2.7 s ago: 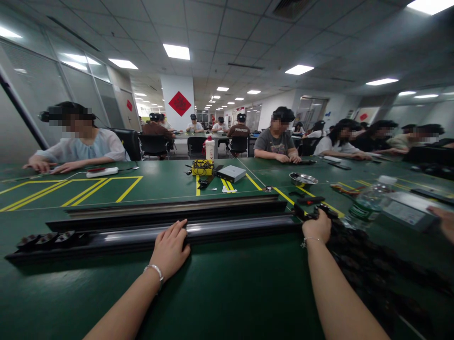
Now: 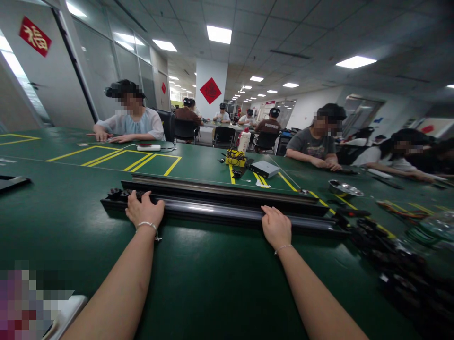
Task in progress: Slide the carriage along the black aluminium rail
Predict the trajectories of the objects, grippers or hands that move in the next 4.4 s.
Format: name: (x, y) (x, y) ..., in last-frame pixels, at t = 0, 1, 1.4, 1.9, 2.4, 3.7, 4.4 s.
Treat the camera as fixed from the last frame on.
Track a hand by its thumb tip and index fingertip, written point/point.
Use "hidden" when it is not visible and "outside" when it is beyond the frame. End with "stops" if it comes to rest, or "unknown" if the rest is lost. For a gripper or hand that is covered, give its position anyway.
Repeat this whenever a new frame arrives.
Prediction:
left hand: (160, 200)/(150, 193) (159, 200)/(151, 193) (156, 199)/(151, 194) (154, 198)/(147, 187) (147, 194)/(141, 192) (152, 195)/(142, 192) (152, 194)/(141, 192)

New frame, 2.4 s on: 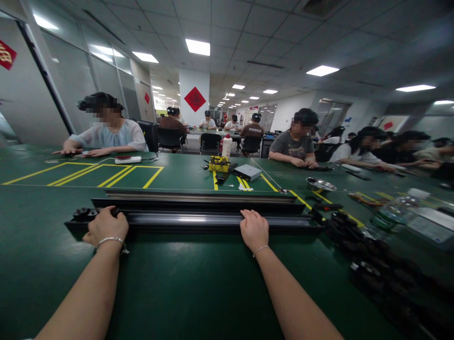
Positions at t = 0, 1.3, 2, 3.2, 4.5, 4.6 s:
left hand: (121, 209)/(114, 207) (127, 209)/(116, 208) (127, 208)/(115, 207) (127, 209)/(115, 208) (131, 208)/(116, 207) (130, 208)/(116, 208)

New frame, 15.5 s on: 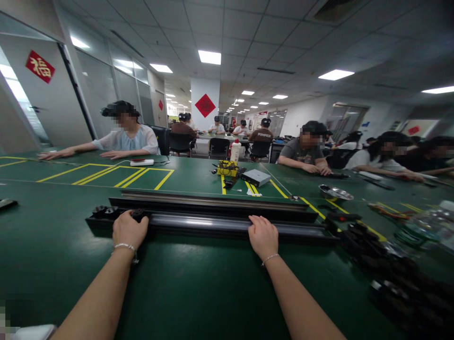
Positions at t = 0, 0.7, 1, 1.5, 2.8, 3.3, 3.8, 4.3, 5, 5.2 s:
left hand: (147, 217)/(134, 212) (150, 229)/(146, 213) (149, 229)/(146, 213) (149, 230)/(146, 213) (148, 229)/(147, 213) stops

